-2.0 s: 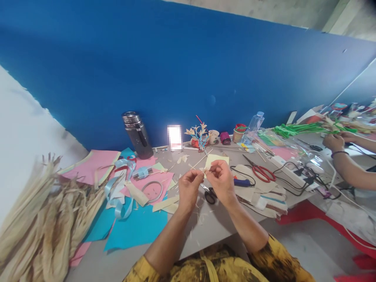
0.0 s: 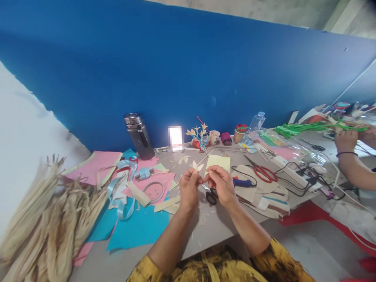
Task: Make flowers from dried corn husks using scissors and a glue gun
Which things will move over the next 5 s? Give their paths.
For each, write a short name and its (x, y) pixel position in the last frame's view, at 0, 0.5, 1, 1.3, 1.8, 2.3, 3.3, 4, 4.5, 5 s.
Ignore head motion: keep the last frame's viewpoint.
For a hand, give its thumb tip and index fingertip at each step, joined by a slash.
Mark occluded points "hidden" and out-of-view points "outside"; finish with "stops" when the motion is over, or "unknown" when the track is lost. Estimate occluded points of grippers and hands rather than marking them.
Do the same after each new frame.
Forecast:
corn husk flower with thin stem: (197, 168) (199, 168) (199, 168) (201, 169) (204, 170) (206, 171) (204, 172) (195, 166) (181, 166) (188, 177)
left hand: (198, 170)/(197, 177) (200, 171)/(198, 176) (197, 171)/(197, 176) (198, 171)/(198, 176) (199, 171)/(200, 175) (202, 173)/(202, 176) (203, 173)/(202, 178) (200, 169)/(195, 175) (187, 171)/(184, 164) (187, 165)/(188, 173)
right hand: (209, 170)/(207, 174) (207, 173)/(206, 174) (212, 171)/(211, 181) (206, 174)/(207, 173) (211, 172)/(209, 170) (210, 169)/(208, 172) (218, 161)/(215, 161) (256, 196)/(256, 206) (253, 196)/(248, 198) (235, 194)/(233, 198)

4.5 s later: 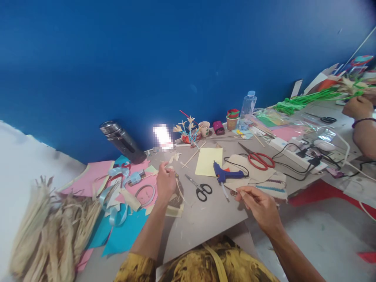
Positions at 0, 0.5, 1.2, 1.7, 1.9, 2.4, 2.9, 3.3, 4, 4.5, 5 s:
corn husk flower with thin stem: (171, 166) (173, 178) stops
small corn husk petal: (172, 160) (172, 160) (172, 160) (172, 160) (172, 160) (171, 156) (166, 159) (180, 176) (184, 184) (193, 182) (192, 185)
left hand: (174, 172)/(171, 164) (166, 169)/(169, 177) (192, 193)/(194, 189) unknown
right hand: (241, 192)/(237, 193) (218, 192)/(218, 197) (192, 188)/(195, 204) (191, 208)/(193, 211) (210, 192)/(211, 199) (223, 185)/(225, 195) (212, 181)/(214, 186) (182, 183)/(181, 185) (182, 190)/(189, 193) (192, 185)/(197, 191) (192, 190)/(197, 194)

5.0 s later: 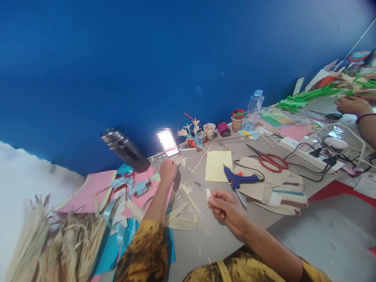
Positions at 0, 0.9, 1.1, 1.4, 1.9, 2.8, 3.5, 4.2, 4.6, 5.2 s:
small corn husk petal: (179, 162) (202, 204) (202, 205) (201, 207) (195, 198) (196, 192) (205, 204) (202, 197) (203, 195) (201, 198)
left hand: (176, 164)/(177, 166) (206, 209)/(208, 201) (204, 206)/(206, 204) (194, 201)/(201, 211) (201, 207)/(197, 207) (199, 198)/(197, 204) (211, 207)/(207, 212) (203, 205)/(203, 210) (205, 207)/(202, 209) (203, 207)/(201, 213)
right hand: (209, 200)/(213, 204) (209, 199)/(212, 198) (207, 199)/(211, 200) (203, 198)/(209, 201) (205, 200)/(210, 204) (203, 204)/(202, 204) (206, 200)/(210, 200) (203, 203)/(207, 208) (205, 203)/(208, 206) (203, 210)/(205, 211)

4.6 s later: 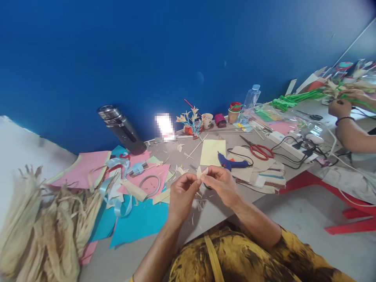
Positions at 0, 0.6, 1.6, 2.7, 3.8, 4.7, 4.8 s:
small corn husk petal: (204, 172) (202, 174) (206, 184) (206, 182) (211, 161) (214, 165) (214, 165)
small corn husk petal: (199, 172) (197, 174) (199, 177) (202, 178) (208, 161) (212, 164) (211, 164)
blue hot glue gun: (230, 164) (230, 164) (230, 164) (230, 164) (251, 147) (241, 159) (239, 161)
left hand: (201, 180)/(198, 184) (198, 182)/(196, 187) (199, 182)/(198, 185) (201, 182)/(201, 184) (214, 165)/(207, 165) (215, 167)/(212, 168) (215, 167)/(212, 167)
right hand: (201, 177)/(203, 181) (200, 181)/(200, 184) (211, 183)/(205, 185) (222, 176)/(216, 174) (248, 156)/(244, 149) unknown

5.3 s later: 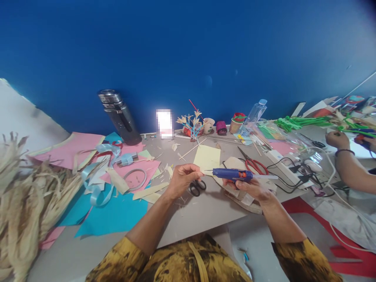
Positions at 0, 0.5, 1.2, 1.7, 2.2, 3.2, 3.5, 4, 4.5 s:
small corn husk petal: (204, 172) (205, 173) (206, 174) (197, 167) (189, 175) (210, 175) (210, 174) (208, 173) (154, 172)
small corn husk petal: (201, 170) (203, 171) (203, 172) (195, 164) (188, 170) (208, 173) (208, 172) (205, 170) (149, 170)
blue hot glue gun: (231, 175) (229, 174) (230, 175) (229, 171) (223, 172) (224, 175) stops
left hand: (204, 173)/(201, 175) (205, 174)/(202, 177) (205, 174)/(201, 177) (198, 171)/(196, 173) (193, 181)/(191, 180) (204, 179)/(205, 180) (206, 180)/(204, 178) (205, 178)/(202, 178) (150, 178)/(147, 179)
right hand: (235, 185)/(226, 183) (234, 183)/(227, 185) (234, 183)/(230, 187) (230, 181)/(228, 178) (231, 177)/(223, 167) (212, 176)/(214, 180) (211, 176)/(213, 180) (219, 174)/(218, 173) (199, 181)/(200, 177)

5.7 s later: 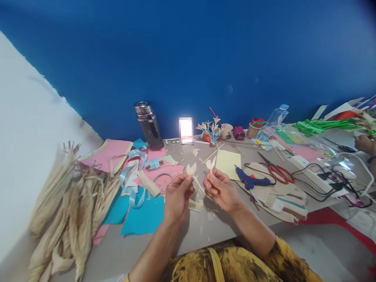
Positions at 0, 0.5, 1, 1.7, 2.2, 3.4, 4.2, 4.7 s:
corn husk flower with thin stem: (191, 170) (201, 169) (199, 169) (203, 169) (203, 169) (208, 183) (209, 180) (205, 176)
small corn husk petal: (213, 164) (226, 169) (218, 169) (208, 168) (206, 168) (215, 188) (217, 180) (211, 174)
small corn husk petal: (209, 164) (221, 167) (211, 167) (205, 165) (205, 166) (211, 178) (209, 176) (205, 173)
left hand: (193, 177)/(190, 179) (205, 178)/(201, 179) (202, 176)/(199, 178) (204, 178)/(206, 177) (207, 177)/(206, 177) (207, 185)/(207, 186) stops
right hand: (211, 177)/(211, 181) (220, 180)/(220, 182) (211, 178)/(213, 182) (211, 174)/(211, 181) (210, 175)/(211, 183) (215, 186)/(215, 185) (214, 185)/(216, 186) (211, 185)/(212, 188)

